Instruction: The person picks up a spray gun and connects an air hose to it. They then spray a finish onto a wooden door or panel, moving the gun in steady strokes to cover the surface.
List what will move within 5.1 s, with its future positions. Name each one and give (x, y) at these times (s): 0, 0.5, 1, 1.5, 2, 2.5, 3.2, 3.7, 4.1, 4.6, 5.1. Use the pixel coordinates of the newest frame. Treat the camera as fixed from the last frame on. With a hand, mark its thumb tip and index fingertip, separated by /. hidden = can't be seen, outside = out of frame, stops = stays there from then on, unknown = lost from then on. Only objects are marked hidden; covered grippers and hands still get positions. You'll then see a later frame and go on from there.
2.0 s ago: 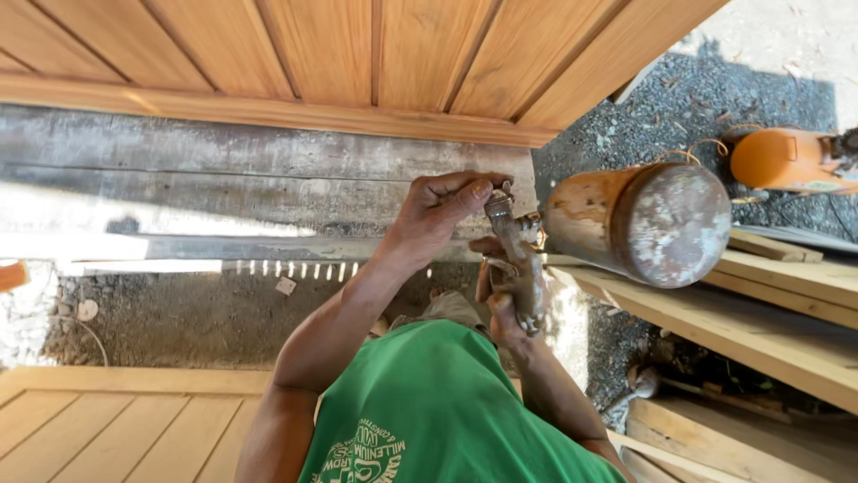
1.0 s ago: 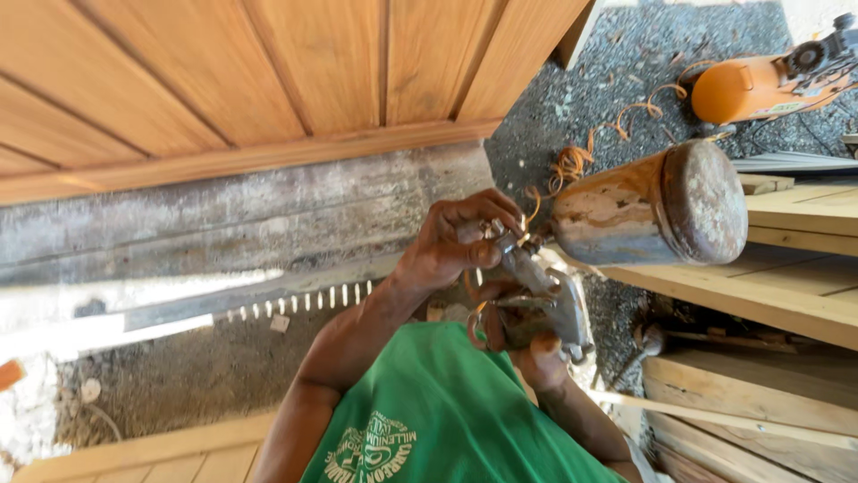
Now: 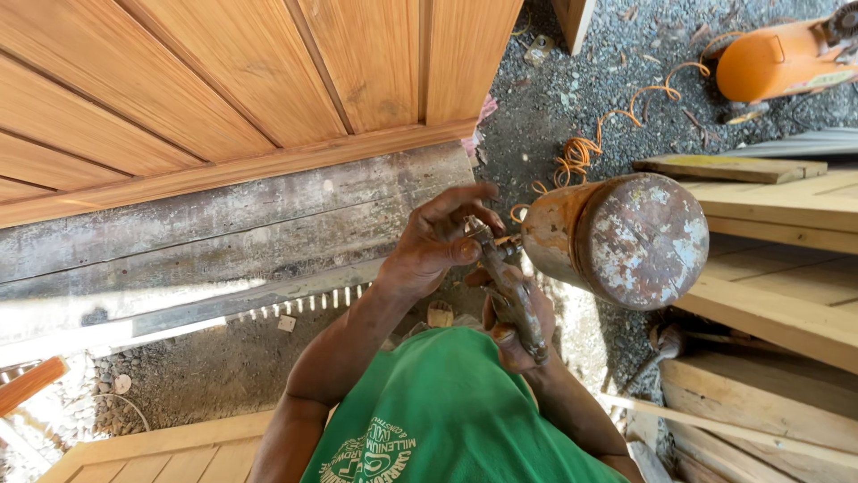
metal spray gun with paint cup: (512, 279) (537, 243) (563, 208) (554, 226) (568, 239) (596, 226) (553, 297) (584, 251) (574, 68) (532, 6) (525, 67)
orange coiled air hose: (575, 156) (535, 208) (591, 171) (531, 190) (497, 205) (500, 197) (473, 195) (507, 188) (485, 238) (489, 232) (491, 230)
left hand: (475, 253)/(493, 192) (489, 283)/(492, 277) (487, 261)/(506, 246) (510, 273)/(524, 242) (516, 273)/(521, 252) (492, 265)/(502, 258) (456, 308)/(469, 292) (494, 308)/(492, 232) (460, 292)/(455, 277) (447, 293)/(443, 286) (439, 304)/(435, 298)
right hand: (496, 331)/(482, 274) (532, 296)/(523, 227) (631, 279)/(564, 187) (667, 272)/(580, 225) (670, 259)/(602, 254) (555, 291)/(505, 232) (516, 371)/(481, 288) (550, 322)/(510, 250) (550, 143)/(550, 87) (514, 58)/(521, 31) (515, 106)/(517, 92)

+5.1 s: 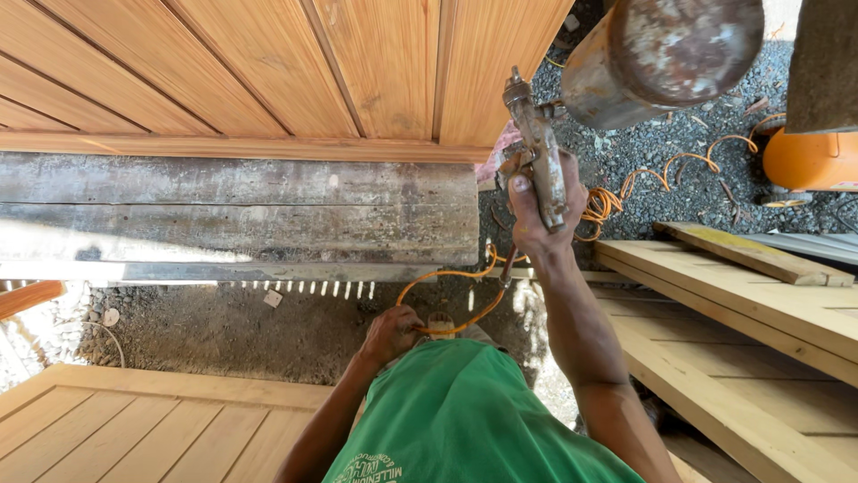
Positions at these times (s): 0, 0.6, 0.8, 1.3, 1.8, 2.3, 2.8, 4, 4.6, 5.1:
metal spray gun with paint cup: (539, 137) (554, 107) (542, 132) (513, 180) (488, 199) (473, 213) (457, 221) (398, 190) (393, 136) (395, 93)
orange coiled air hose: (491, 270) (490, 274) (488, 274) (479, 281) (472, 292) (468, 297) (461, 303) (436, 313) (429, 304) (428, 302)
left hand: (422, 331)/(421, 325) (423, 333)/(422, 326) (420, 338)/(420, 330) (415, 347)/(416, 340) (414, 362)/(415, 353) (411, 374)/(412, 359) (411, 378)/(410, 361) (395, 384)/(392, 372) (395, 373)/(390, 359) (396, 369)/(391, 358)
right hand: (520, 174)/(527, 158) (529, 148)/(542, 132) (521, 171)/(532, 154) (500, 207)/(511, 194) (482, 223)/(490, 212) (467, 227)/(473, 219) (448, 231)/(453, 222) (395, 212)/(399, 198) (390, 174)/(398, 157) (383, 142)/(396, 116)

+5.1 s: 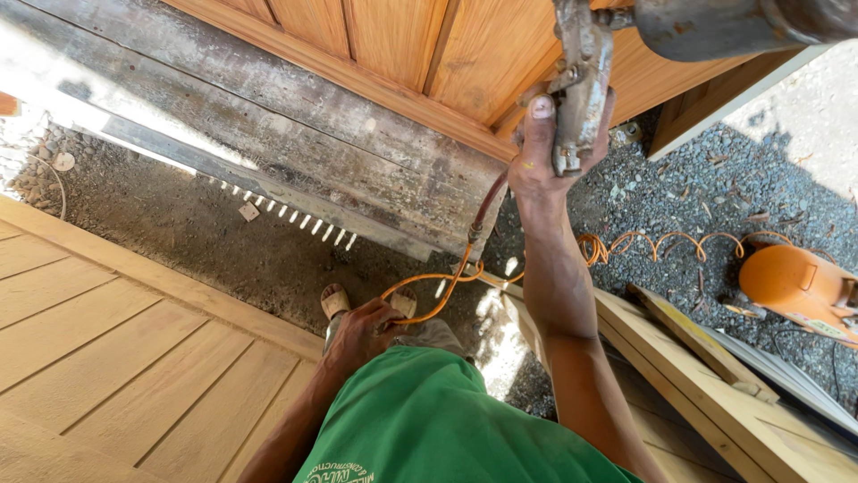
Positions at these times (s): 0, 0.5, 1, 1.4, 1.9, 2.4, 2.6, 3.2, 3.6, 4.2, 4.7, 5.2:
metal spray gun with paint cup: (585, 56) outside outside (407, 40) (387, 108) (373, 137) (367, 138) (450, 19) outside outside (283, 9) (284, 81)
orange coiled air hose: (456, 278) (429, 278) (394, 274) (384, 282) (365, 290) (347, 296) (341, 293) (330, 274) (299, 281) (278, 266) (272, 270) (261, 286)
left hand: (401, 331)/(399, 318) (388, 317)/(387, 306) (350, 311)/(350, 300) (328, 322)/(330, 310) (312, 332)/(313, 318) (291, 342)/(291, 327) (283, 339)/(285, 325) (277, 318)/(277, 308) (258, 318)/(258, 309) (244, 296)/(241, 287) (234, 301)/(231, 292) (223, 321)/(220, 313)
right hand: (545, 105)/(562, 82) (455, 34)/outside outside (389, 74)/(402, 62) (379, 130)/(388, 114) (363, 148)/(371, 141) (358, 146)/(364, 144) (407, 53)/(435, 26) (289, 8)/outside outside (272, 35)/(285, 29) (277, 96)/(283, 93)

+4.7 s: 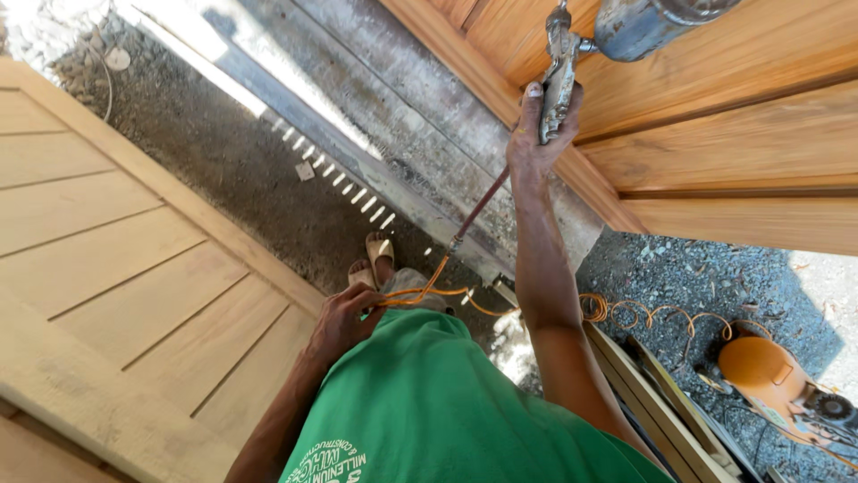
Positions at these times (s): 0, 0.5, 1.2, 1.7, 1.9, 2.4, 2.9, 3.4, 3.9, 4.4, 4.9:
metal spray gun with paint cup: (562, 67) (487, 107) (488, 101) (668, 9) outside outside outside outside (430, 23) (400, 48) (387, 36)
orange coiled air hose: (426, 290) (404, 299) (413, 297) (428, 251) (425, 237) (399, 215) (377, 217) (360, 236) (344, 240) (329, 239) (305, 232)
left hand: (383, 310)/(382, 301) (364, 325)/(363, 316) (372, 315)/(372, 306) (397, 272)/(394, 264) (399, 263)/(396, 255) (371, 242)/(367, 234) (342, 243)/(340, 237) (326, 253)/(323, 245) (302, 257)/(299, 247) (281, 258)/(277, 249) (266, 247)/(260, 240)
right hand: (537, 85)/(548, 83) (474, 120)/(480, 117) (475, 115)/(479, 111) (609, 36)/(647, 12) (610, 13)/outside outside outside outside (416, 30)/(428, 17) (388, 52)/(395, 53) (371, 38)/(381, 28)

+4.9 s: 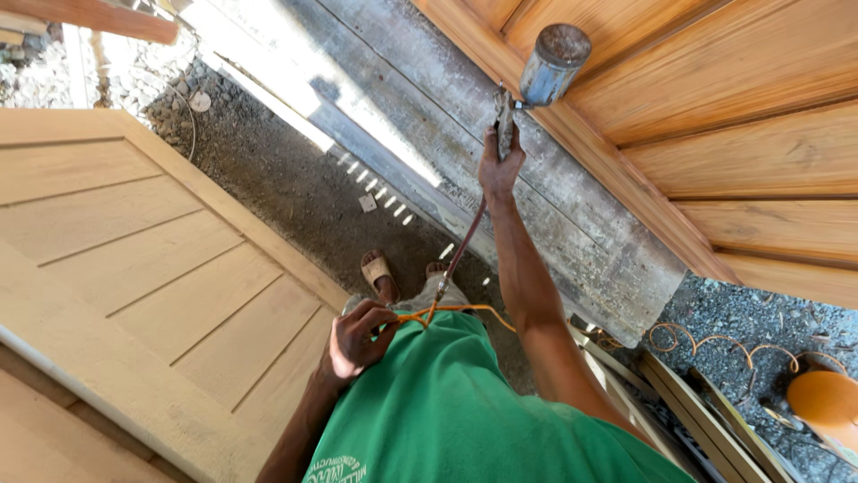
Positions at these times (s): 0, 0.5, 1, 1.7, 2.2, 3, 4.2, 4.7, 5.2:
metal spray gun with paint cup: (507, 115) (455, 64) (453, 31) outside outside outside outside outside outside
orange coiled air hose: (433, 310) (408, 310) (400, 300) (389, 273) (402, 256) (387, 151) (319, 177) (312, 179) (324, 165)
left hand: (396, 325)/(393, 318) (370, 331)/(371, 325) (361, 325)/(362, 318) (358, 309)/(352, 306) (367, 300)/(362, 296) (344, 192)/(346, 184) (287, 174)/(288, 163) (275, 173)/(276, 162) (276, 163)/(276, 152)
right hand: (492, 118)/(500, 107) (439, 62)/(446, 55) (438, 34)/(446, 33) outside outside outside outside outside outside

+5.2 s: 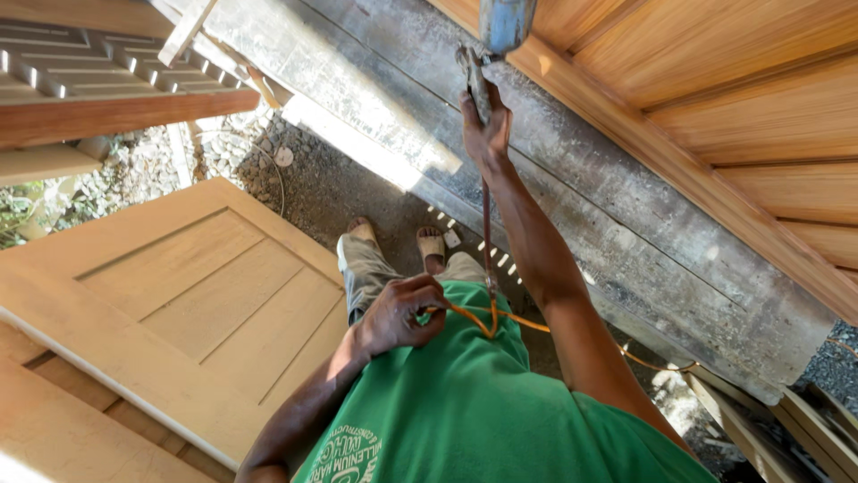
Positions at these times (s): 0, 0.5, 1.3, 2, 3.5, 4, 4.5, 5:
metal spray gun with paint cup: (477, 74) (430, 21) outside outside outside outside outside outside
orange coiled air hose: (493, 317) (423, 287) (402, 251) (399, 220) (339, 197) (321, 224) (317, 234) (305, 239)
left hand: (442, 314)/(445, 308) (385, 288)/(387, 281) (360, 261)/(359, 256) (356, 245)/(354, 240) (301, 234)/(290, 229) (282, 246)/(275, 239) (278, 253)/(270, 247) (272, 248)/(265, 242)
right hand: (461, 84)/(469, 73) (410, 27)/(419, 19) outside outside outside outside outside outside

